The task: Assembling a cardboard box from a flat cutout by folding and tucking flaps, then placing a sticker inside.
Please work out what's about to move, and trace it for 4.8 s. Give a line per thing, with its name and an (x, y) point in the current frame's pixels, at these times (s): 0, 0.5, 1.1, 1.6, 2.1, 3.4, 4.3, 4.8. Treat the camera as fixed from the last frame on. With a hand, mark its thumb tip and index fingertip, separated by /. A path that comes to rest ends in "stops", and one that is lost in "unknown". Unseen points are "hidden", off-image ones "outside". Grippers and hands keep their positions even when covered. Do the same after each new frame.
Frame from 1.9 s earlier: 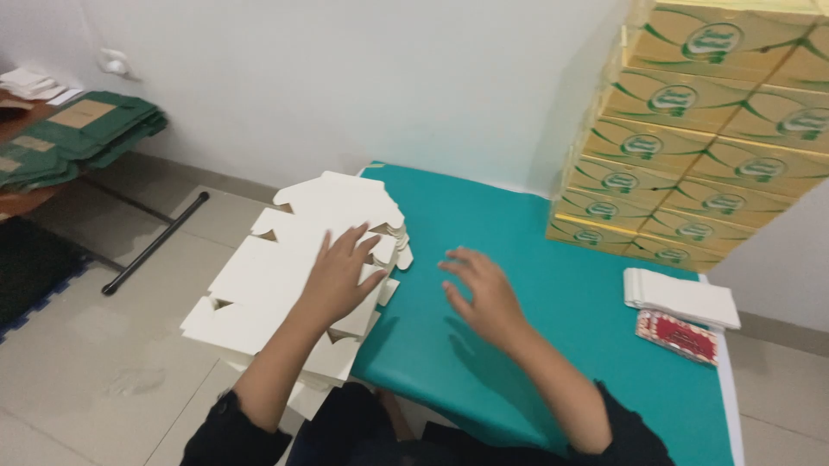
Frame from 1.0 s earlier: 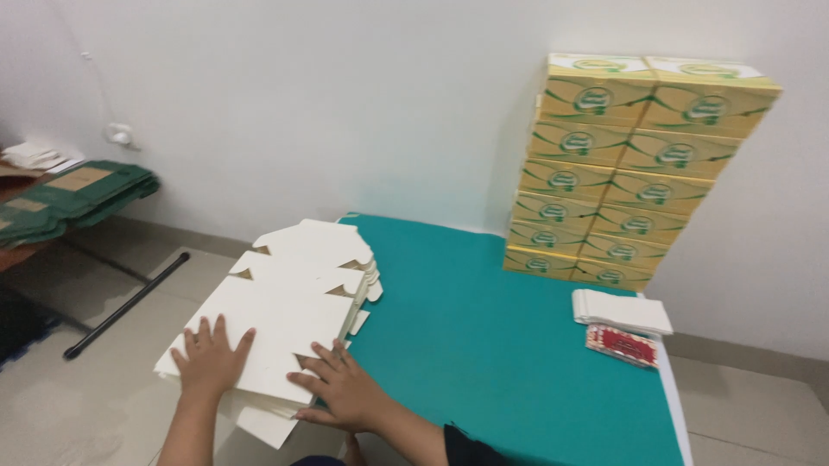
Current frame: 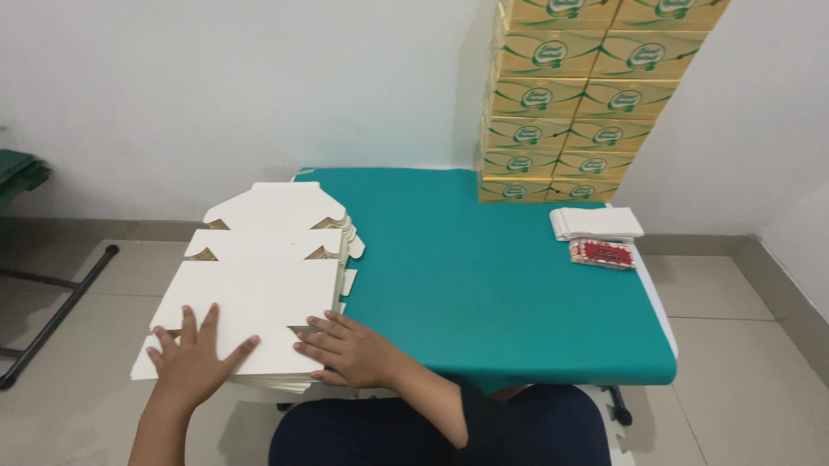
white and yellow cardboard box cutout: (256, 274) (242, 273) (341, 279) (464, 283) (465, 280) (468, 280) (470, 304) (471, 286)
left hand: (256, 337)/(213, 305) (163, 381)/(175, 365) (295, 390)/(294, 375) (405, 364)/(410, 357) (418, 322)/(417, 291) (468, 370)/(460, 326) (445, 388)/(461, 354) (489, 368)/(479, 327)
right hand: (311, 376)/(294, 346) (306, 367)/(298, 353) (434, 336)/(408, 326) (542, 371)/(532, 351) (488, 352)/(486, 321) (459, 357)/(464, 320) (485, 382)/(469, 356) (487, 270)/(467, 263)

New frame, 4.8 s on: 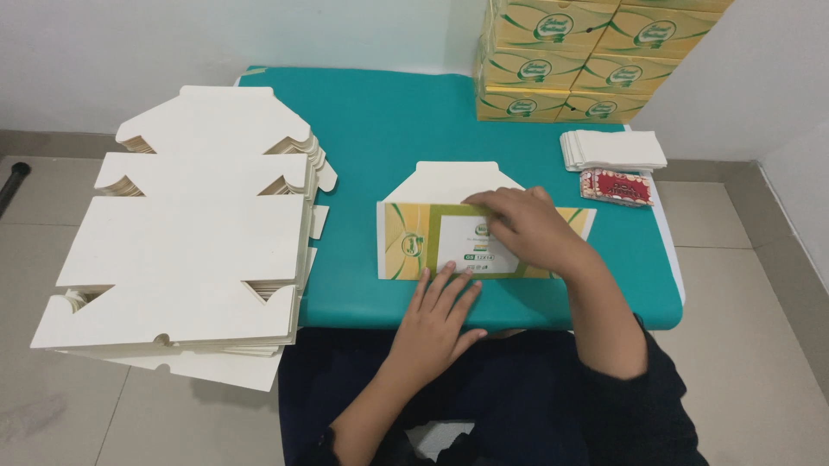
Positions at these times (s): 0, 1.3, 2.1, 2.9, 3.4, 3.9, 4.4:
white and yellow cardboard box cutout: (471, 234) (468, 237) (468, 235) (468, 235) (470, 237) (494, 249) (467, 221)
left hand: (491, 331)/(480, 284) (480, 326)/(474, 282) (481, 338)/(446, 287) (480, 345)/(446, 288) (416, 287)/(374, 249) (402, 281)/(384, 260) (430, 259)/(398, 223)
right hand: (493, 216)/(467, 205) (477, 311)/(481, 283) (476, 295)/(479, 281) (495, 295)/(491, 286) (524, 292)/(560, 256) (571, 300)/(604, 268) (463, 305)/(470, 273)

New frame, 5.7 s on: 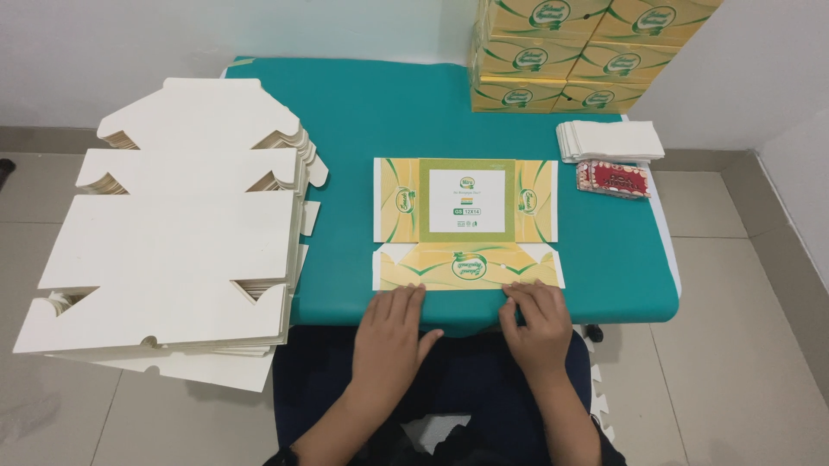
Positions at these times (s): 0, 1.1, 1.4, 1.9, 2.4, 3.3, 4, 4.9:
white and yellow cardboard box cutout: (466, 220) (508, 232) (481, 251) (479, 241) stops
left hand: (443, 331)/(422, 286) (395, 327)/(389, 286) (353, 316)/(378, 286) (357, 272)/(341, 243) (379, 322)/(373, 283) (376, 311)/(380, 283) (383, 313)/(397, 281) (395, 311)/(399, 280)
right hand: (513, 295)/(503, 289) (538, 311)/(511, 293) (475, 324)/(451, 310) (394, 314)/(382, 292) (386, 314)/(377, 292) (405, 341)/(393, 283) (452, 267)/(452, 256) (433, 288)/(429, 277)

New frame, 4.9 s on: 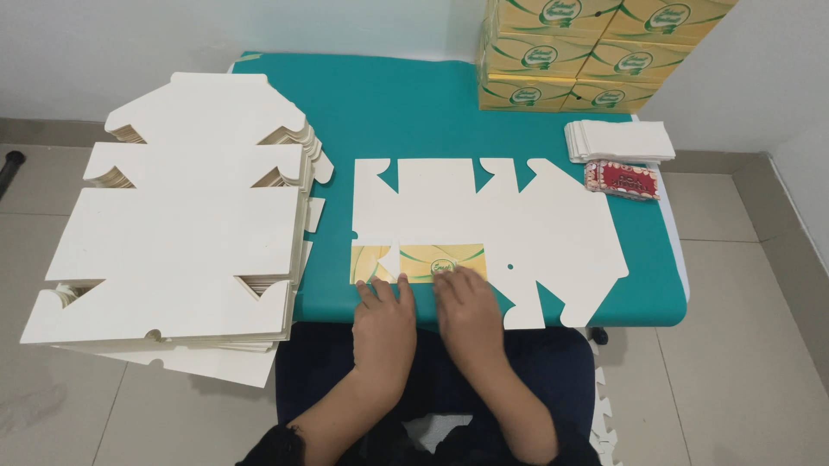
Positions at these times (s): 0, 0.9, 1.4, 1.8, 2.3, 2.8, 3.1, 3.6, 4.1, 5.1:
white and yellow cardboard box cutout: (482, 236) (482, 235) (479, 234) (479, 232) (477, 235) (473, 232) (474, 229) (475, 228) (478, 227) (472, 216)
left hand: (398, 309)/(402, 278) (404, 312)/(424, 268) (423, 331)/(406, 325) (501, 348)/(480, 285) (490, 331)/(483, 284) (491, 338)/(506, 283) (515, 344)/(507, 283) (529, 341)/(543, 285) (528, 335)/(542, 286) (500, 317)/(472, 281)
right hand: (436, 286)/(432, 275) (462, 305)/(465, 278) (521, 316)/(510, 291) (512, 273)/(518, 242) (493, 310)/(485, 285) (571, 296)/(586, 268) (558, 278)/(564, 266) (564, 309)/(560, 280) (554, 307)/(580, 268) (551, 342)/(538, 324)

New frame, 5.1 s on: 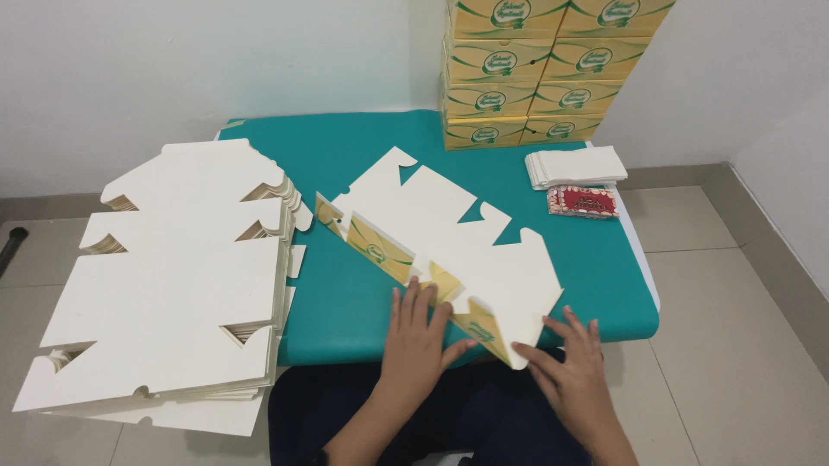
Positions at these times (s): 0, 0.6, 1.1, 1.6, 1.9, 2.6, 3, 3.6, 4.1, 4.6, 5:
white and yellow cardboard box cutout: (443, 249) (410, 249) (407, 247) (409, 243) (411, 242) (412, 245) (422, 321) (457, 319) (455, 298) stops
left hand: (477, 342)/(448, 310) (389, 368)/(384, 358) (398, 358)/(396, 356) (402, 365)/(405, 360) (406, 357)/(411, 357) (406, 359)/(410, 361) (314, 435)/(313, 424) (320, 311)/(316, 278) (339, 352)/(324, 321) (338, 361)/(326, 330) (359, 375)/(345, 336)
right hand: (532, 364)/(516, 346) (407, 368)/(405, 364) (412, 368)/(406, 353) (445, 352)/(446, 335) (425, 358)/(419, 348) (426, 355)/(427, 346) (467, 440)/(441, 344) (415, 389)/(397, 360) (397, 356)/(385, 338) (379, 319)/(390, 289) (355, 352)/(345, 336)

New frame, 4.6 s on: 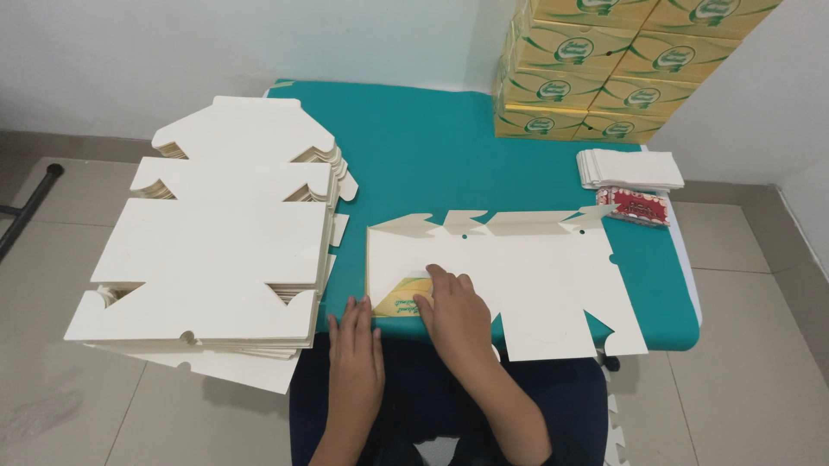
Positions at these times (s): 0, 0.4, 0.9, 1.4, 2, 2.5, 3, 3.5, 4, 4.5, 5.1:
left hand: (376, 333)/(368, 301) (390, 349)/(381, 310) (412, 349)/(392, 305) (445, 366)/(434, 312) (446, 361)/(439, 299) (454, 357)/(460, 301) (459, 351)/(456, 301) (456, 341)/(454, 303) (478, 359)/(461, 303) (490, 372)/(487, 310) (498, 360)/(494, 311)
right hand: (417, 297)/(431, 269) (394, 326)/(386, 309) (416, 332)/(407, 315) (434, 353)/(434, 315) (483, 330)/(466, 312) (467, 302)/(490, 276) (477, 327)/(475, 307) (464, 334)/(462, 305) (489, 349)/(496, 310) (556, 339)/(564, 313) (520, 324)/(515, 305)

